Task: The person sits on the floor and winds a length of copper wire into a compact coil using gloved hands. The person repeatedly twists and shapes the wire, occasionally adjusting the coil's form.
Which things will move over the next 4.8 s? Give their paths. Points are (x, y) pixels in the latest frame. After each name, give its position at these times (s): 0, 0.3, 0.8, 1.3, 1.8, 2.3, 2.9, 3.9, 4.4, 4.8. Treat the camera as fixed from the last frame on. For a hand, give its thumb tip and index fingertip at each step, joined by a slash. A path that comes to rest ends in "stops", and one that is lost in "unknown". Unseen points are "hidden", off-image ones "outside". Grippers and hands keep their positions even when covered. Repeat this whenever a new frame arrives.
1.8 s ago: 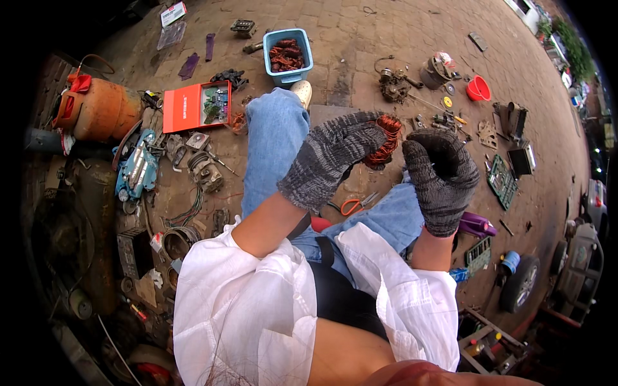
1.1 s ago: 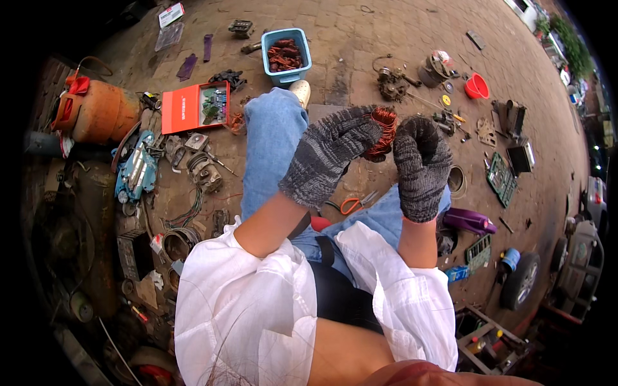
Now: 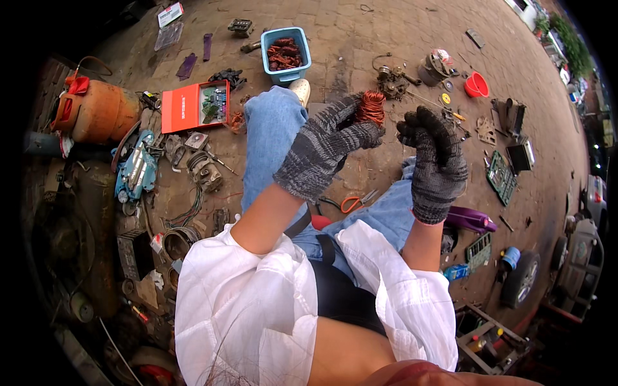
copper wire coil: (371, 110) (372, 117) (371, 116) (379, 126) stops
left hand: (374, 143)/(372, 102) (374, 144)/(362, 96) (372, 144)/(364, 101) (377, 153)/(369, 104) (377, 146)/(376, 111) (378, 145)/(381, 117) (377, 141)/(386, 104) (383, 146)/(362, 90) (382, 146)/(365, 98) (384, 146)/(371, 99)
right hand: (419, 138)/(425, 113) (416, 131)/(426, 101) (413, 134)/(413, 117) (391, 127)/(383, 115) (391, 125)/(382, 118) (396, 135)/(418, 111) (404, 135)/(411, 124) (405, 150)/(417, 130) (404, 157)/(412, 147) (396, 152)/(405, 139)

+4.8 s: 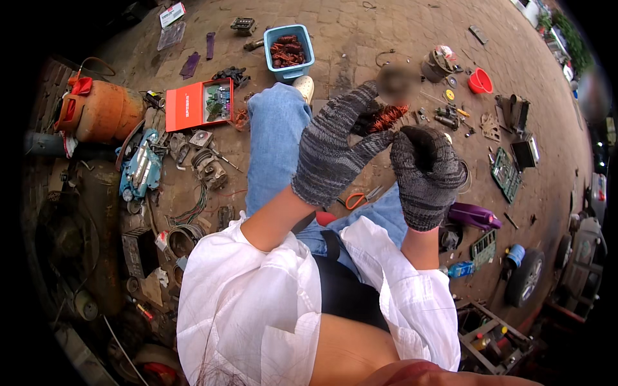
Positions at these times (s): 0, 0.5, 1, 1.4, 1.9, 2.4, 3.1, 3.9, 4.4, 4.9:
copper wire coil: (387, 118) (388, 118) (388, 118) (389, 113) (383, 120) (386, 143) (390, 120) (393, 124) (393, 120) (397, 136)
left hand: (389, 140)/(375, 92) (390, 144)/(376, 96) (382, 146)/(372, 104) (385, 132)/(380, 102) (368, 135)/(371, 105) (380, 154)/(381, 128) (388, 135)/(380, 111) (379, 137)/(385, 115) (383, 131)/(385, 105) (380, 143)/(391, 122)
right hand: (400, 146)/(410, 134) (403, 143)/(407, 133) (400, 143)/(402, 132) (399, 142)/(399, 129) (404, 147)/(401, 137) (406, 124)/(402, 118) (393, 149)/(398, 141) (400, 155)/(406, 145) (396, 154)/(402, 148) (405, 155)/(407, 149)

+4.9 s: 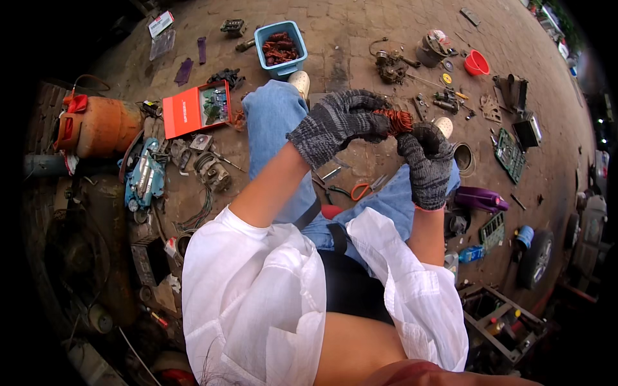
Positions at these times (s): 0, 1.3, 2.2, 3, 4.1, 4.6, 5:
copper wire coil: (394, 122) (383, 150) (401, 166) (394, 140) (327, 138) (335, 22) (315, 32)
left hand: (377, 130)/(386, 108) (372, 157)/(386, 139) (386, 174)/(395, 152) (381, 153)/(385, 139) (320, 136)/(326, 124) (325, 27)/(331, 21) (309, 51)/(308, 40)
right hand: (404, 140)/(405, 134) (396, 154)/(413, 121) (402, 139)/(372, 133) (417, 141)/(390, 127) (344, 148)/(337, 136) (348, 156)/(352, 156) (354, 155)/(359, 163)

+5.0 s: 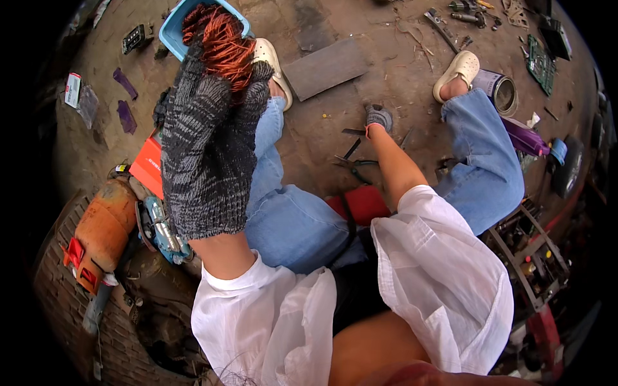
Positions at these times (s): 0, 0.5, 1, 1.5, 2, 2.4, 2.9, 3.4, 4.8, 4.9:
copper wire coil: (226, 53) (246, 78) (297, 47) (340, 34) (403, 52) (438, 96) (440, 109) (440, 102) (432, 97) (434, 98)
left hand: (245, 122)/(225, 81) (258, 148)/(235, 107) (308, 103)/(270, 54) (343, 50)/(334, 23) (405, 73)/(395, 39) (429, 127)/(432, 68) (438, 147)/(441, 81) (437, 148)/(439, 84) (428, 114)/(429, 80) (430, 115)/(428, 81)
right hand: (367, 105)/(374, 109) (372, 102)/(378, 109) (403, 97)/(404, 98) (429, 90)/(428, 80) (421, 107)/(424, 94) (466, 135)/(466, 119) unknown

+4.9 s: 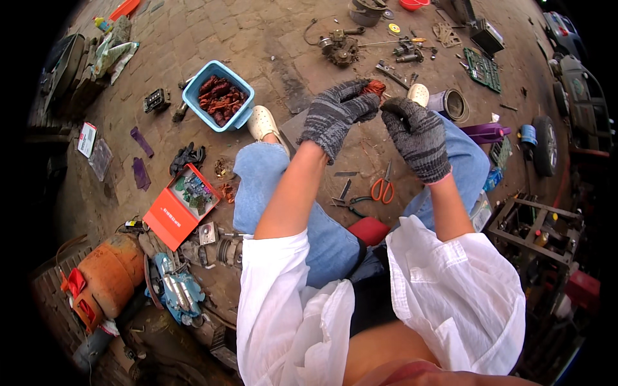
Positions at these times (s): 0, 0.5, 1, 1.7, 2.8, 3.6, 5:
copper wire coil: (374, 90) (370, 92) (369, 90) (375, 93) (364, 82) (379, 93) (375, 86)
left hand: (374, 99)/(371, 87) (373, 103)/(371, 86) (377, 104)/(371, 85) (374, 102)/(373, 88) (350, 86)/(358, 78) (370, 100)/(377, 85) (380, 98)/(374, 82)
right hand: (391, 117)/(390, 107) (387, 116)/(384, 110) (388, 110)/(385, 101) (389, 106)/(390, 98) (387, 113)/(397, 79) (399, 83)/(392, 79) (388, 100)/(389, 86)

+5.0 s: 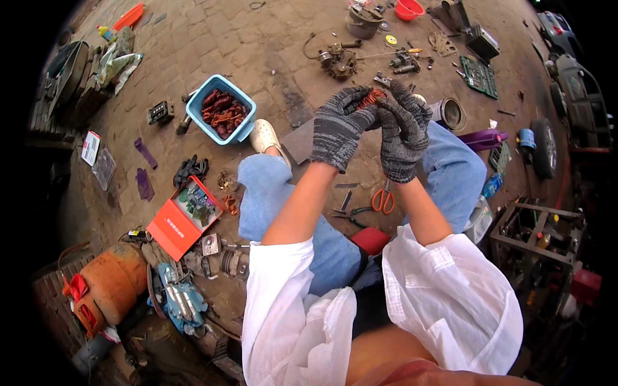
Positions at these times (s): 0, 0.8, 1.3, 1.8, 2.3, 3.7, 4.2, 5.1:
copper wire coil: (372, 98) (377, 95) (373, 101) (372, 97) (370, 104) (377, 111) (381, 127) (367, 103)
left hand: (376, 110)/(371, 95) (372, 106)/(373, 87) (377, 118)/(374, 93) (373, 111)/(370, 92) (360, 105)/(366, 93) (373, 120)/(377, 101) (371, 130)/(377, 114) (373, 113)/(369, 97)
right hand: (384, 111)/(385, 98) (379, 102)/(373, 87) (384, 109)/(388, 96) (381, 103)/(381, 98) (383, 106)/(384, 99) (385, 115)/(382, 101) (381, 132)/(369, 101) (387, 100)/(381, 90)

